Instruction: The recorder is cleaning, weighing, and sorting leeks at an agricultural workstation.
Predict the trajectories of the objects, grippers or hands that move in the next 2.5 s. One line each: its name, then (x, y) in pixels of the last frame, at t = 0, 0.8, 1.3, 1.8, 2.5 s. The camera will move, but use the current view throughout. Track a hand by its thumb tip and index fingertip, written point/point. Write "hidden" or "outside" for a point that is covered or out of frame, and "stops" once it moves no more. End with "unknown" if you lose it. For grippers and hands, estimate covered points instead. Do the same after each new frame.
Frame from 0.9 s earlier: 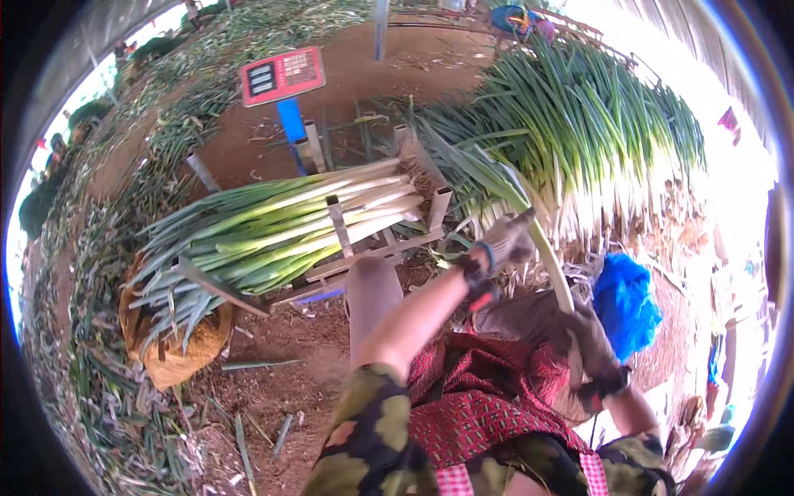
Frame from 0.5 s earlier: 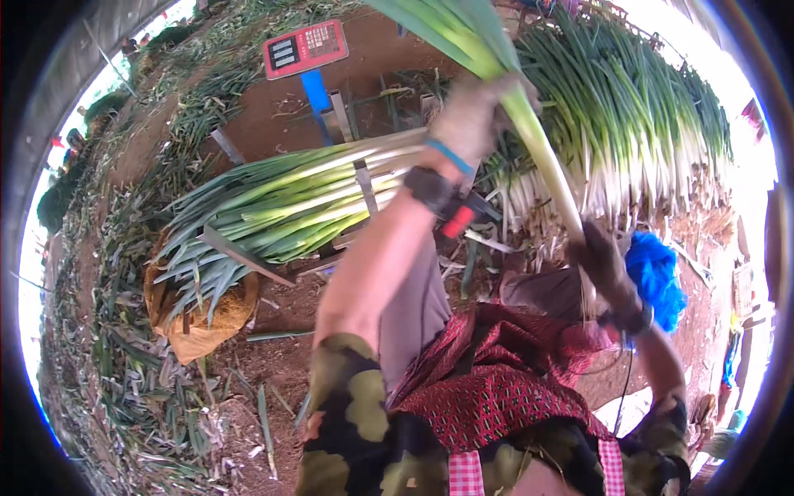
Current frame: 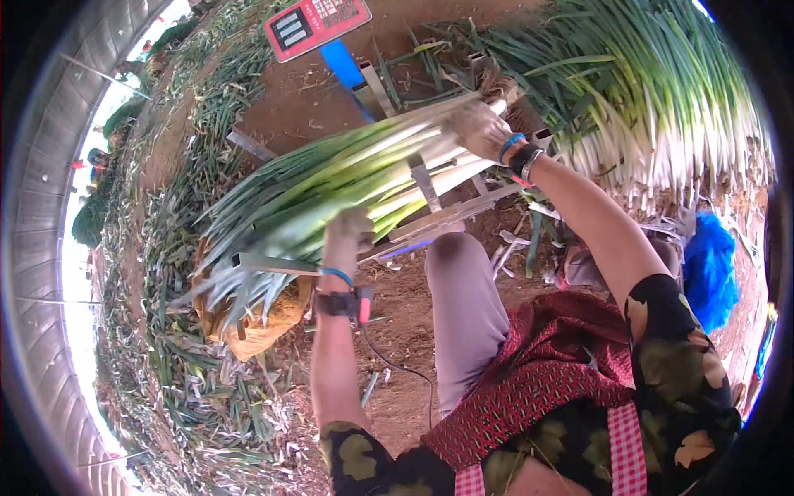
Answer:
long leek with white stalk and green leaves: (370, 192) (395, 205) (369, 224) stops
left hand: (364, 206)/(362, 206) (407, 221)/(391, 192) (405, 240)/(387, 211) (356, 244)/(338, 214) (309, 261)/(298, 242)
right hand: (460, 141)/(450, 127) (473, 184)/(462, 153) (500, 207)/(491, 183) (543, 236)/(539, 223) (550, 233)/(548, 223)

